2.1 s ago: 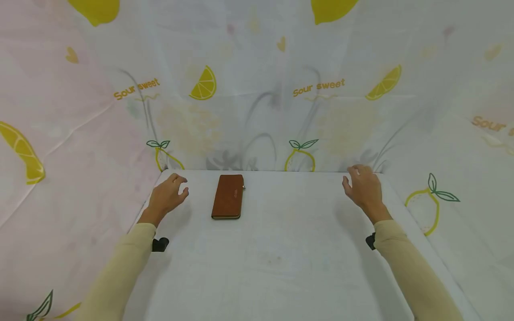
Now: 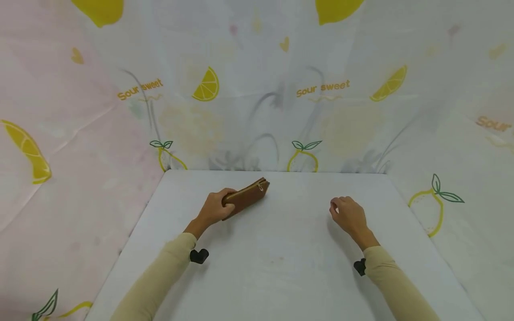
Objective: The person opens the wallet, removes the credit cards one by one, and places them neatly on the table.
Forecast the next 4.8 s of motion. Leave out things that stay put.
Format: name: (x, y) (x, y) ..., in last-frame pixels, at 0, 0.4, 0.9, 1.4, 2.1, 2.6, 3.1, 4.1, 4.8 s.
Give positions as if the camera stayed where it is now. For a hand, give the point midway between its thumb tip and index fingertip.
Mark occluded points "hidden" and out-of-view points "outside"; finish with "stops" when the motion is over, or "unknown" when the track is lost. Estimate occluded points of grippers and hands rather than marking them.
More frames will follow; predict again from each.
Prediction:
brown zip wallet: (244, 198) (272, 227) (275, 233) stops
left hand: (229, 199) (248, 217) (249, 223) (259, 220) (288, 233) (283, 228) (278, 225) (257, 223) (254, 216)
right hand: (329, 207) (307, 211) (294, 228) stops

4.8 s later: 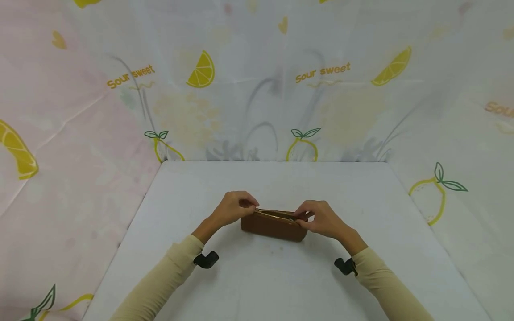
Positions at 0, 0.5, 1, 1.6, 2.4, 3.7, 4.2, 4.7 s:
left hand: (251, 208) (246, 207) (233, 209) (232, 223) (239, 207) (250, 221) stops
right hand: (291, 220) (292, 220) (291, 220) (292, 222) (291, 225) (284, 218) (279, 212) (280, 213)

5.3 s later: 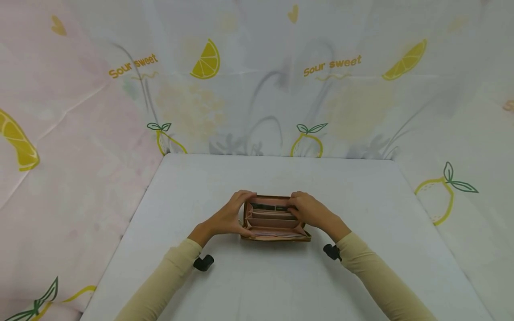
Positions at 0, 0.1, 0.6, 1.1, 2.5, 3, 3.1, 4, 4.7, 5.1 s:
black VIP card: (284, 209) (284, 209) (285, 208) (284, 208) (284, 209) (285, 209) (285, 209) (286, 207) (299, 185) (316, 182)
right hand: (282, 211) (282, 211) (282, 209) (282, 209) (283, 208) (282, 207) (282, 206) (283, 204) (301, 182) (318, 181)

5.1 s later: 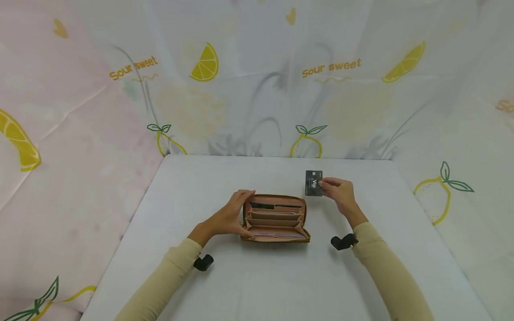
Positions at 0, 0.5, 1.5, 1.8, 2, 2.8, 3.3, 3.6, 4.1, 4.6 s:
black VIP card: (314, 183) (318, 195) stops
right hand: (317, 182) (321, 193) (316, 195) (315, 195) (313, 188) (279, 205) (279, 207) (278, 206) (278, 205) (280, 203)

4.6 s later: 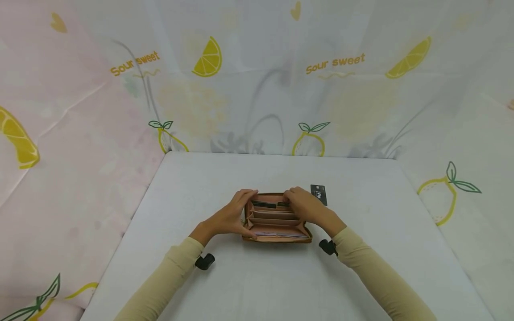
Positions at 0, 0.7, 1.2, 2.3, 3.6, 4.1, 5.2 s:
black VIP card: (285, 204) (287, 204) (287, 204) (300, 187) (337, 197) stops
right hand: (282, 202) (283, 201) (283, 202) (301, 181) (341, 193) (338, 193) (334, 194)

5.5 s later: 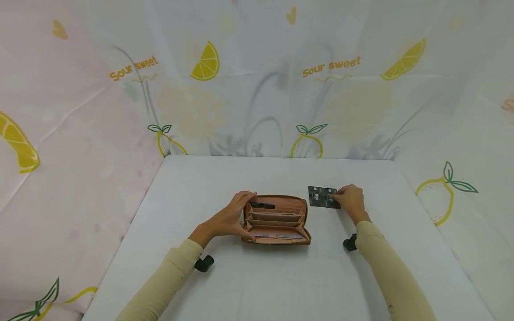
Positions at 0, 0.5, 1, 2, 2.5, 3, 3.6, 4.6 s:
right hand: (331, 196) (322, 183) (287, 183) (258, 207) (258, 207) (257, 205) stops

